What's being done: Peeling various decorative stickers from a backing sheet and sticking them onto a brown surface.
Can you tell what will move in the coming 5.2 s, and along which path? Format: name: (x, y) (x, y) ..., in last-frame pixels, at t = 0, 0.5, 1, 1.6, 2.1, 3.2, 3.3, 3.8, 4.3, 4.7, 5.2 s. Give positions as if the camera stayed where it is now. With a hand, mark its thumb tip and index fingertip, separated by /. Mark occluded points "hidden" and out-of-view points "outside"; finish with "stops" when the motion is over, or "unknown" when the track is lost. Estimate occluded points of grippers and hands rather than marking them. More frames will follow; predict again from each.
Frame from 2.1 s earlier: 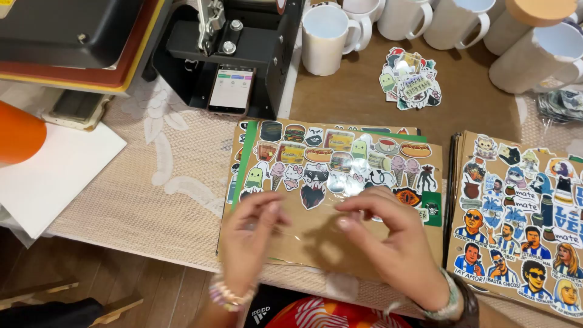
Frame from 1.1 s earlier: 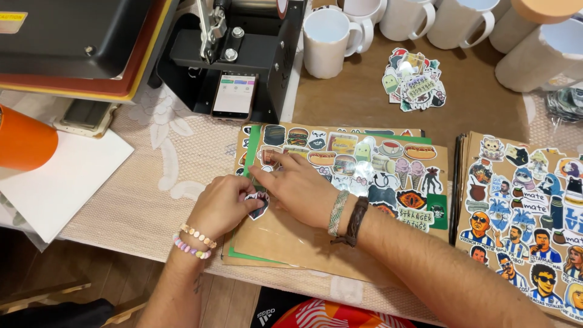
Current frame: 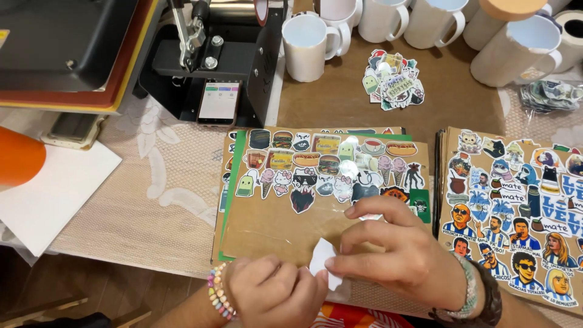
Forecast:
dark heart-shaped sticker: (324, 262) (336, 268) (324, 208) (330, 203) (393, 97) stops
dark heart-shaped sticker: (302, 200) (302, 200) (302, 200) (302, 200) (302, 200) (302, 200) (302, 200) (304, 193) (299, 180) (298, 179) (336, 191)
left hand: (326, 282)/(317, 277) (335, 281)/(334, 279) (318, 214)/(314, 213) (327, 206)/(337, 212) (318, 231)/(327, 242) (289, 218)/(295, 210) (292, 218)/(298, 210) (295, 209)/(300, 198) (289, 195)/(290, 186) (291, 188)/(294, 196) (330, 208)/(337, 203)
right hand: (355, 266)/(332, 264) (351, 271)/(343, 263) (398, 267)/(387, 244) (388, 248)/(377, 224) (400, 93)/(404, 86) (314, 212)/(311, 176) (315, 213)/(311, 176) (315, 213)/(310, 175) (313, 213)/(309, 172) (330, 188)/(330, 174) (345, 201)/(343, 195)

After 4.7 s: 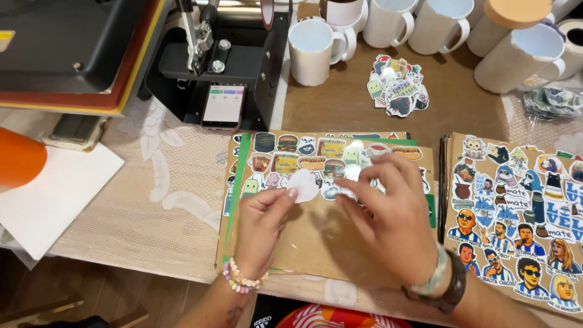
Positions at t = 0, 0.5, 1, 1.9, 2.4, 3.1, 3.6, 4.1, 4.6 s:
dark heart-shaped sticker: (303, 186) (342, 199) (348, 197) (345, 207) (308, 171) (339, 182) (395, 115) (401, 105) (401, 105)
left hand: (296, 194)/(299, 203) (336, 216)/(343, 210) (343, 210)/(346, 211) (340, 195)/(331, 220) (299, 172)/(313, 172) (326, 182)/(330, 202) (303, 193)/(330, 193) (295, 208)/(304, 199) (362, 227)/(358, 229)
right hand: (337, 196)/(336, 181) (352, 209)/(350, 202) (363, 199)/(359, 201) (351, 206)/(351, 207) (343, 236)/(337, 222) (354, 200)/(361, 174) (410, 120)/(412, 112) (379, 186)/(378, 165) (387, 242)/(388, 224)

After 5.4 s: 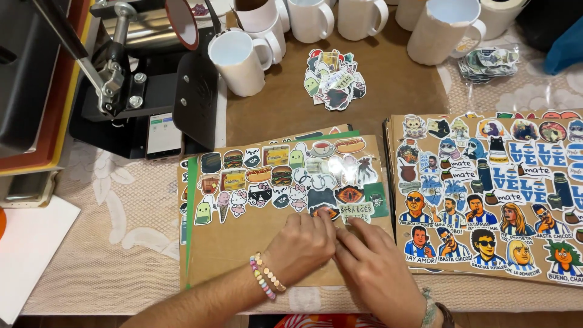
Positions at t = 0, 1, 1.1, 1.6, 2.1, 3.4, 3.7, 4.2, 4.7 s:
orange fiery eye sticker: (324, 212) (308, 191) (308, 197) (308, 198) (310, 203) (294, 175) (297, 179) (334, 197) (339, 85)
left hand: (327, 220)/(320, 214) (309, 203)/(312, 211) (310, 206)/(299, 224) (305, 206)/(287, 228) (307, 208)/(290, 230) (282, 182)/(288, 192) (289, 183)/(287, 197) (318, 208)/(325, 202) (316, 206)/(317, 190)
right hand: (337, 258)/(333, 237) (314, 200)/(310, 188) (319, 201)/(311, 192) (317, 202)/(315, 199) (319, 199)/(322, 206) (294, 258)/(291, 230) (283, 251)/(279, 218) (332, 197)/(331, 179) (347, 125)/(341, 109)

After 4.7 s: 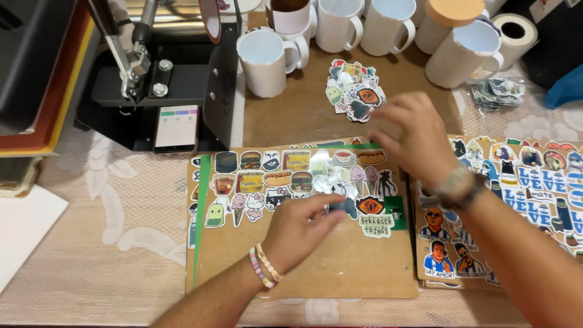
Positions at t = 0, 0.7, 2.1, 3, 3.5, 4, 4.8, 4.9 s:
Stranger Things text sticker: (375, 225) (375, 225) (374, 234) (350, 202) (345, 210) stops
left hand: (341, 215)/(343, 199) (369, 270)/(363, 202) (373, 270)/(362, 204) (342, 214)/(336, 231) (341, 215)/(338, 231) (341, 214)/(330, 233) (338, 215)/(321, 233) (339, 216)/(323, 234)
right hand: (372, 136)/(369, 120) (377, 234)/(381, 216) (379, 231)/(386, 230) (361, 216)/(349, 207) (352, 215)/(351, 211) (352, 209)/(351, 212) (352, 214)/(350, 208) (353, 214)/(353, 208)

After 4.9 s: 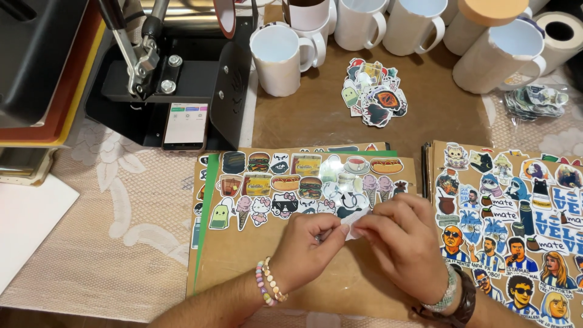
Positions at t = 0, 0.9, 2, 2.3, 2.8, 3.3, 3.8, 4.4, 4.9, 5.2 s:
Stranger Things text sticker: (354, 222) (344, 196) (363, 222) (357, 180) (379, 94) stops
green rectangular logo sticker: hidden (413, 234) (413, 234) (413, 234) (413, 234) (413, 234) (409, 233) (413, 245) (420, 254) (410, 299)
left hand: (346, 228)/(327, 246) (332, 207)/(324, 224) (350, 227)/(348, 236) (347, 222)/(354, 202) (337, 212)/(352, 201) (321, 196)/(331, 177) (349, 251)/(357, 216) (394, 283)/(399, 202) (391, 276)/(396, 208) (392, 276)/(366, 304)
right hand: (360, 229)/(361, 222) (389, 224)/(382, 214) (367, 243)/(373, 202) (374, 176)/(369, 173) (380, 114)/(389, 97) (424, 231)/(422, 206) (411, 250)/(419, 218) (411, 243)/(418, 237) (435, 260)/(437, 258) outside/(435, 309)

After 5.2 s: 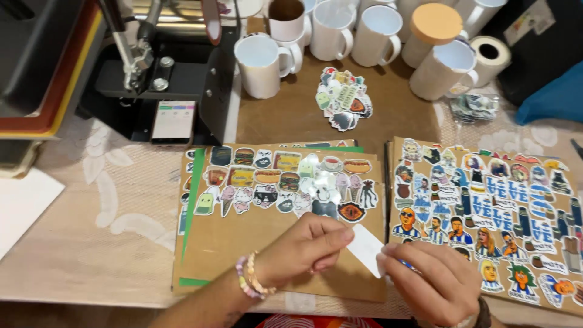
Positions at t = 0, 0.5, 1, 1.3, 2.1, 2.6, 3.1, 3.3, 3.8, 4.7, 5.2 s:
green rectangular logo sticker: (366, 249) (345, 233) (342, 232) (339, 230) (335, 217) (321, 201) (341, 207) (349, 101) (350, 106) stops
dark game controller sticker: (324, 210) (324, 210) (324, 210) (324, 210) (324, 210) (324, 210) (324, 210) (324, 210) (324, 210) (324, 204) (336, 206)
left hand: (354, 234)/(334, 259) (346, 242)/(350, 253) (339, 234)/(330, 256) (333, 233)/(328, 257) (323, 220)/(319, 250) (311, 207)/(321, 216) (321, 228)/(328, 213) (301, 229)/(295, 200) (277, 235)/(287, 224) (308, 240)/(306, 193) (306, 239)/(306, 194)
right hand: (395, 270)/(385, 257) (356, 240)/(358, 232) (364, 227)/(355, 231) (345, 233)/(353, 222) (389, 219)/(376, 218) (327, 282)/(313, 242) (355, 201)/(354, 197) (355, 107)/(352, 105) (344, 216)/(342, 200) (315, 212)/(331, 224) (341, 200)/(345, 210)

